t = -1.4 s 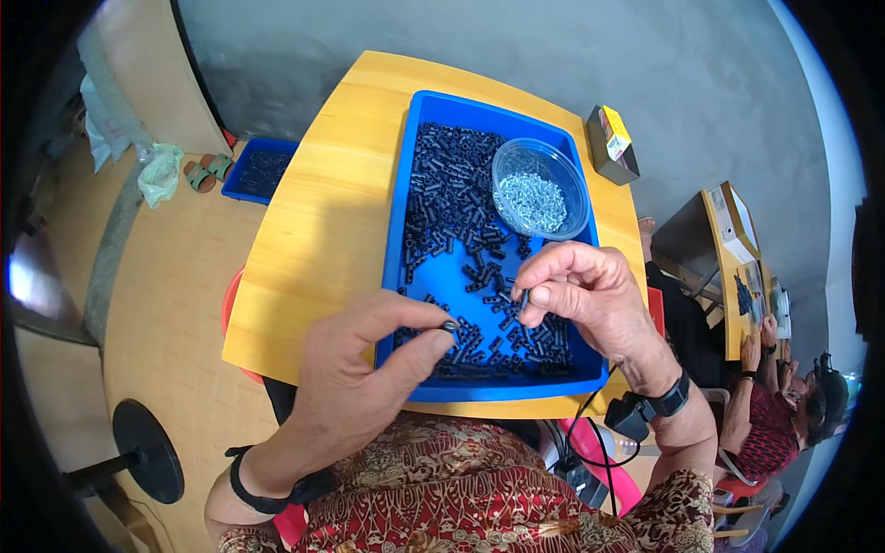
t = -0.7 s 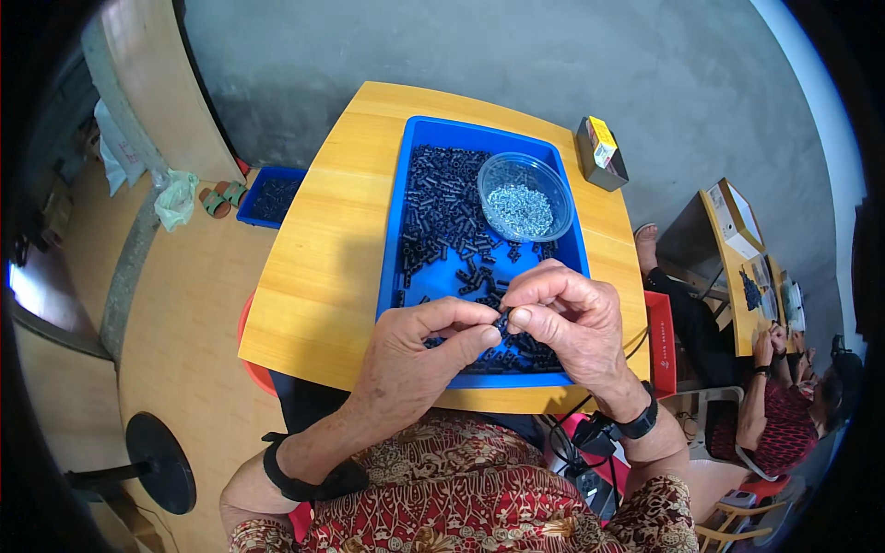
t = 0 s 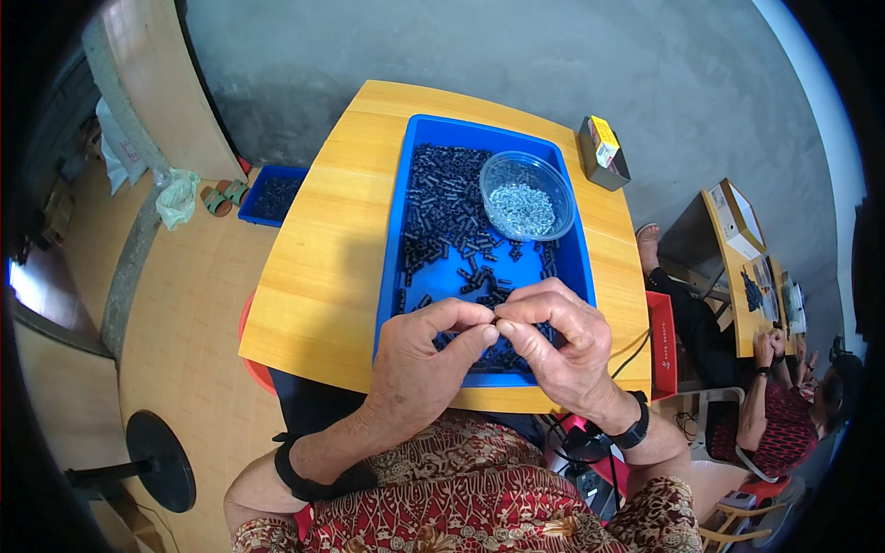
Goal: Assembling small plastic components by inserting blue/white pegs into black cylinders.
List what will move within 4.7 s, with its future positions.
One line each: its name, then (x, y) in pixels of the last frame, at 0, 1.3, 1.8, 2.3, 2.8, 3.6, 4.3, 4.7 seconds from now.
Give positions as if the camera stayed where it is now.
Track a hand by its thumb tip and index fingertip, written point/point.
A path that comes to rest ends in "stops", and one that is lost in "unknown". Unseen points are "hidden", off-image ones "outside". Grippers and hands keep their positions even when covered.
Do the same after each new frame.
black plastic cylinder: (494, 322) (489, 308) (489, 304) (233, 307) hidden hidden hidden hidden
small black plastic cap: (498, 319) (492, 303) (491, 299) (228, 296) hidden hidden hidden hidden
left hand: (492, 331)/(487, 323) (484, 317)/(489, 321) (480, 307)/(488, 299) (226, 304)/(227, 284) (235, 350)/(234, 347) (301, 345)/(307, 333) (371, 376)/(380, 354) (371, 375)/(380, 355)
right hand: (504, 325)/(508, 316) (492, 318)/(507, 310) (486, 323)/(497, 295) (549, 279)/(549, 257) (565, 270)/(560, 257) (493, 274)/(497, 270) (484, 266)/(470, 251) (431, 297)/(423, 280)

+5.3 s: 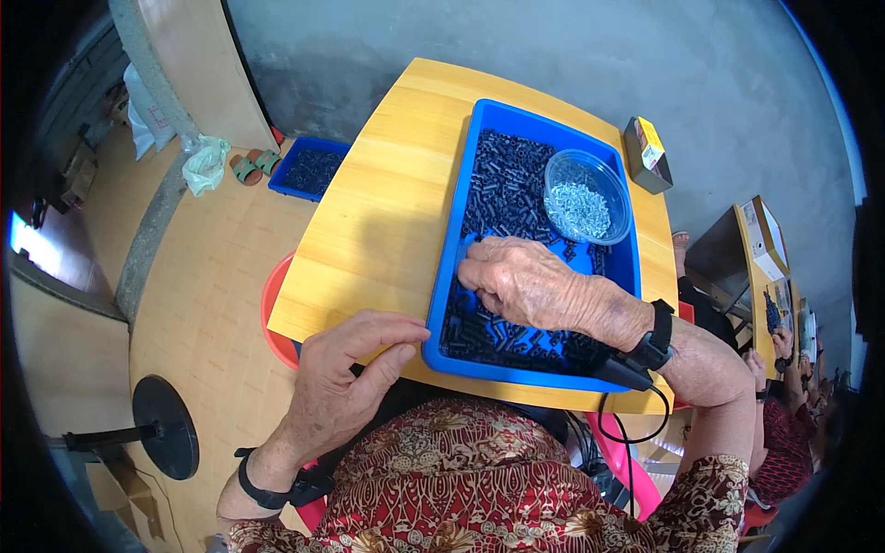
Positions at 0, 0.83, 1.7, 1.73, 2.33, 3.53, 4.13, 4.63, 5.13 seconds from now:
black plastic cylinder: hidden hidden (545, 286) (546, 286) (550, 285) (543, 305) (534, 302) (533, 303) (542, 298)
left hand: (409, 353)/(421, 338) (498, 294)/(499, 281) (533, 286)/(534, 269) (534, 285)/(534, 269) (547, 293)/(544, 284) (538, 314)/(536, 306) (530, 311)/(527, 304) (529, 311)/(526, 304) (538, 307)/(533, 296)
right hand: (490, 296)/(479, 283) (516, 307)/(494, 273) (543, 303)/(561, 280) (543, 302)/(562, 281) (557, 301)/(570, 286) (600, 229)/(600, 212) (581, 217)/(578, 217) (582, 212)/(580, 208) (599, 251)/(594, 240)

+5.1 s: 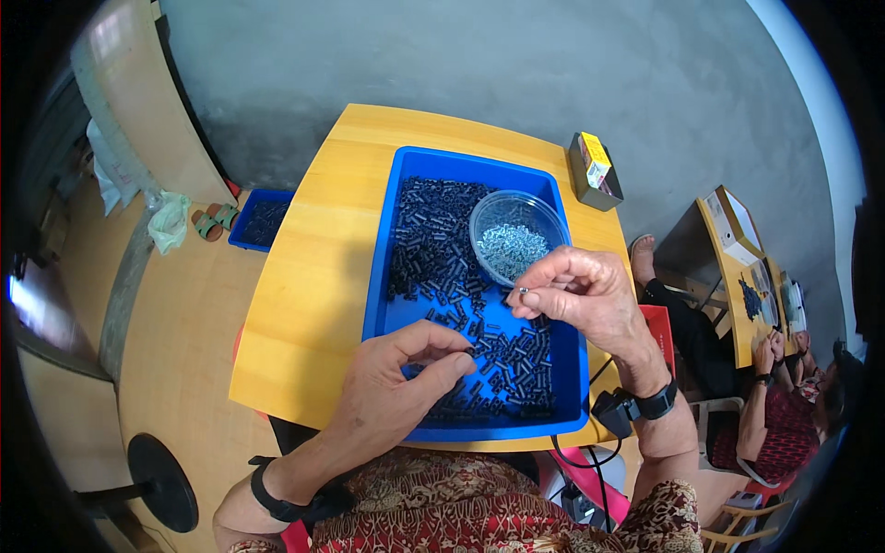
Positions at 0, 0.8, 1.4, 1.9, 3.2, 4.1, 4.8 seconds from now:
black plastic cylinder: (470, 353) (491, 371) (486, 370) (482, 372) (471, 368) (469, 357) hidden
small silvery-blue peg: (521, 290) (516, 351) (492, 370) (489, 371) hidden (468, 355) hidden
left hand: (466, 363)/(463, 350) (484, 383)/(487, 373) (478, 382)/(478, 369) (475, 387)/(470, 367) (465, 377)/(462, 365) (461, 365)/(462, 356) (430, 354)/(435, 348)
right hand: (528, 297)/(521, 286) (527, 354)/(520, 335) (504, 378)/(502, 364) (502, 380)/(502, 368) (484, 379)/(484, 371) (472, 376)/(482, 350) (453, 381)/(458, 357)

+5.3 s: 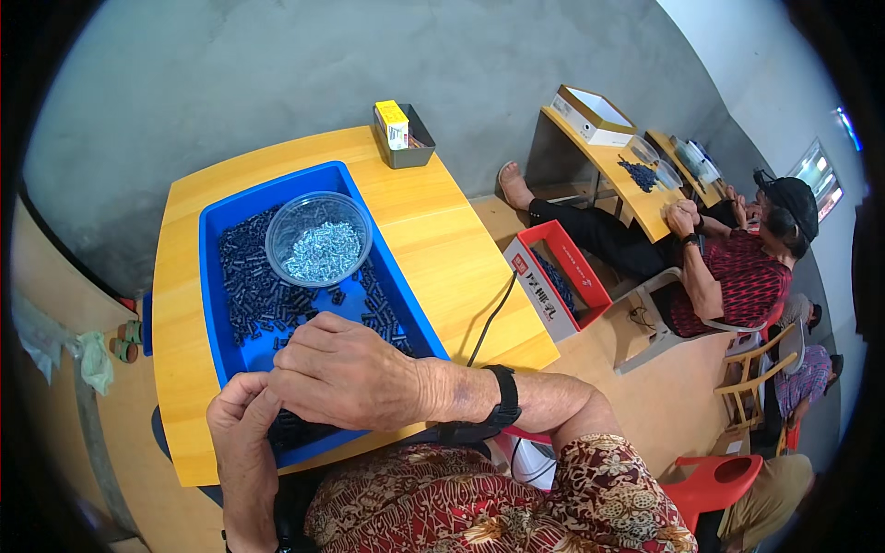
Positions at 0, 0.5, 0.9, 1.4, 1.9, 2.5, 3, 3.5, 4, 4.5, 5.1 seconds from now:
left hand: (273, 387)/(279, 382) (269, 386)/(276, 384) (275, 386)/(283, 385) (243, 345)/(253, 344) (257, 378)/(263, 377) (273, 389)/(272, 385) (268, 391)/(269, 384) (269, 390)/(270, 383) (274, 390)/(274, 381) (273, 390)/(272, 382) (270, 393)/(269, 388)
right hand: (297, 401)/(289, 384) (291, 406)/(287, 387) (292, 400)/(289, 387) (260, 359)/(269, 349) (341, 280)/(342, 266) (328, 288)/(323, 283) (340, 279)/(332, 277) (333, 305)/(332, 296) (329, 305)/(327, 301) (327, 318)/(312, 312) (498, 200)/(494, 198)

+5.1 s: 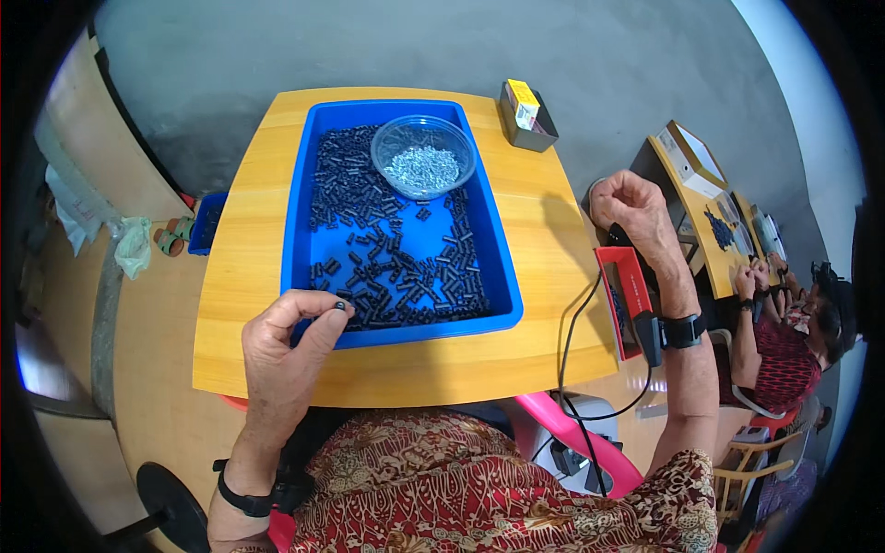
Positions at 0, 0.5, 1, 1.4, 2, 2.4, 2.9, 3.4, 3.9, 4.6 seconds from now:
black plastic cylinder: (342, 306) (334, 308) (340, 306) (339, 309) (332, 318) (341, 319) (341, 313) (354, 308) (376, 297) (363, 286)
small silvery-blue peg: (342, 304) (334, 307) (340, 306) (338, 307) (332, 317) (343, 318) (342, 312) (354, 307) (376, 296) (363, 284)
small black plastic cap: hidden hidden hidden hidden hidden hidden hidden (399, 267) (386, 309) (380, 313)
left hand: (341, 316)/(341, 310) (333, 315)/(335, 311) (337, 316)/(337, 311) (335, 317)/(337, 311) (328, 328)/(332, 318) (338, 332)/(336, 320) (336, 327)/(335, 315) (352, 319)/(348, 310) (373, 310)/(373, 300) (366, 301)/(360, 287)
right hand: (604, 203)/(601, 199) (610, 247)/(609, 244) (462, 244)/(451, 232) (420, 248)/(391, 223) (435, 237)/(410, 214) (428, 229)/(411, 205) (429, 231)/(416, 216) (405, 270)/(399, 257) (397, 322)/(388, 300) (383, 310)/(388, 292)

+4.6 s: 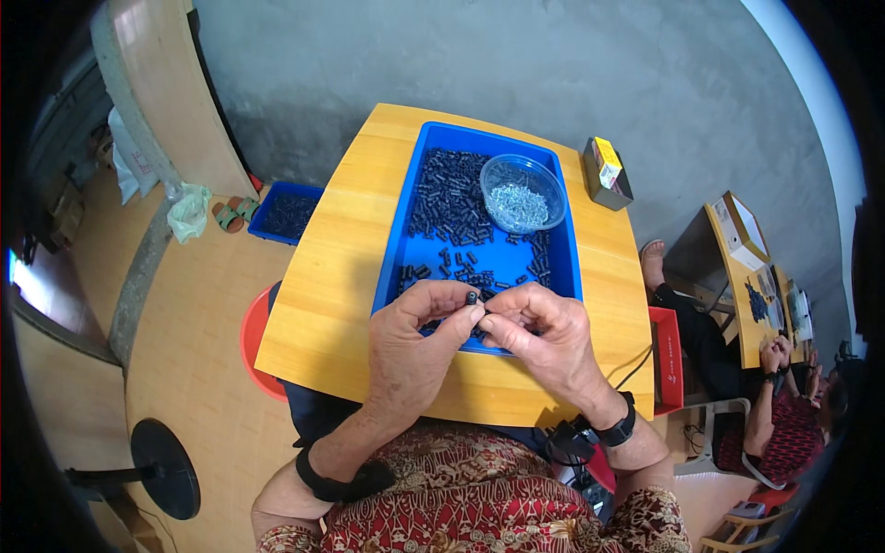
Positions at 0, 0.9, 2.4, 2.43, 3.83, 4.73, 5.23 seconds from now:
black plastic cylinder: (472, 299) (494, 310) (498, 316) (498, 317) (500, 300) (497, 310) (263, 266)
small black plastic cap: (481, 326) (502, 302) (506, 309) (506, 310) (505, 298) (334, 270) (260, 257)
left hand: (471, 313)/(468, 299) (487, 323)/(489, 309) (491, 328)/(490, 314) (491, 328)/(490, 314) (491, 309)/(496, 303) (492, 317)/(497, 320) (264, 274)/(266, 265)
right hand: (485, 324)/(492, 309) (513, 299)/(509, 288) (515, 316)/(515, 303) (515, 316)/(515, 303) (499, 321)/(511, 289) (495, 321)/(507, 315) (546, 280)/(549, 263)

